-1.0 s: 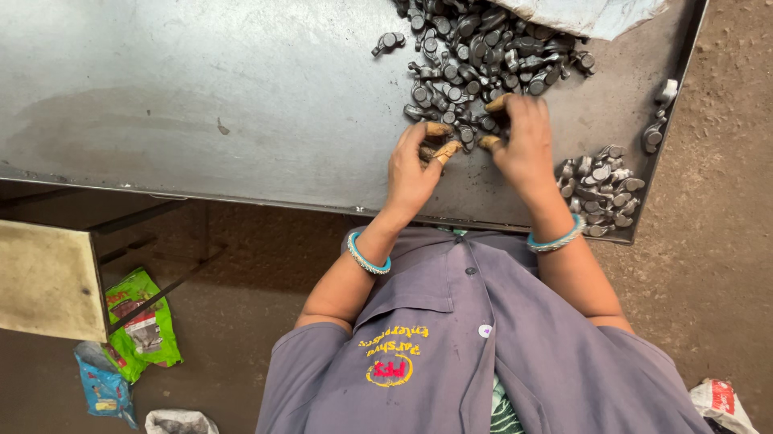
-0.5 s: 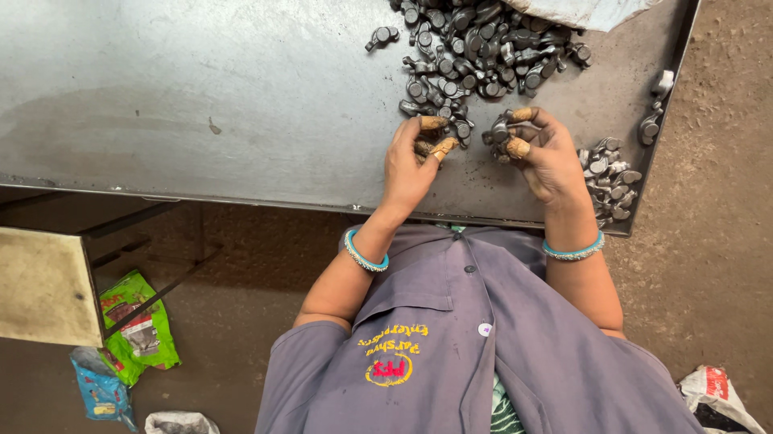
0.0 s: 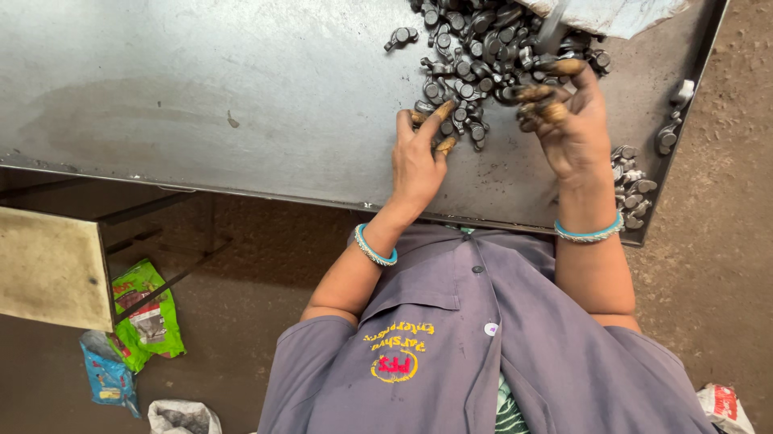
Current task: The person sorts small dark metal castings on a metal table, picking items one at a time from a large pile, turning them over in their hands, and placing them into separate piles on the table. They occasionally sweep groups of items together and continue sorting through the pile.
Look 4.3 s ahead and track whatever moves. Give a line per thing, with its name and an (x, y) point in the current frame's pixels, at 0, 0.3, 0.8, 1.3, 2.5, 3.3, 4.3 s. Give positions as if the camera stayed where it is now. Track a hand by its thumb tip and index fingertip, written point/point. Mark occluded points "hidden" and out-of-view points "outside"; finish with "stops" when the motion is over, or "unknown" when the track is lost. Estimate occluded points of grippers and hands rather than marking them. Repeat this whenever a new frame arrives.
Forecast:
handful of dark metal castings: (477, 133) (479, 131) (493, 151) (519, 91) (510, 172) hidden hidden
small dark metal casting: hidden hidden (433, 138) (433, 138) (491, 153) hidden hidden
small dark metal casting: hidden hidden hidden hidden (428, 110) (434, 109) (480, 147)
handful of dark metal castings: hidden hidden hidden hidden hidden (481, 142) (510, 160)
left hand: (438, 148)/(442, 110) (431, 151)/(430, 111) (435, 151)/(434, 117) (435, 149)/(435, 118) (477, 158)/(480, 144) (440, 138)/(440, 84) (473, 155)/(471, 134)
right hand: (523, 113)/(542, 84) (477, 147)/(493, 119) (506, 157)/(509, 131) (491, 113)/(509, 77) (513, 141)/(504, 142) (485, 131)/(487, 110) (515, 135)/(516, 134)

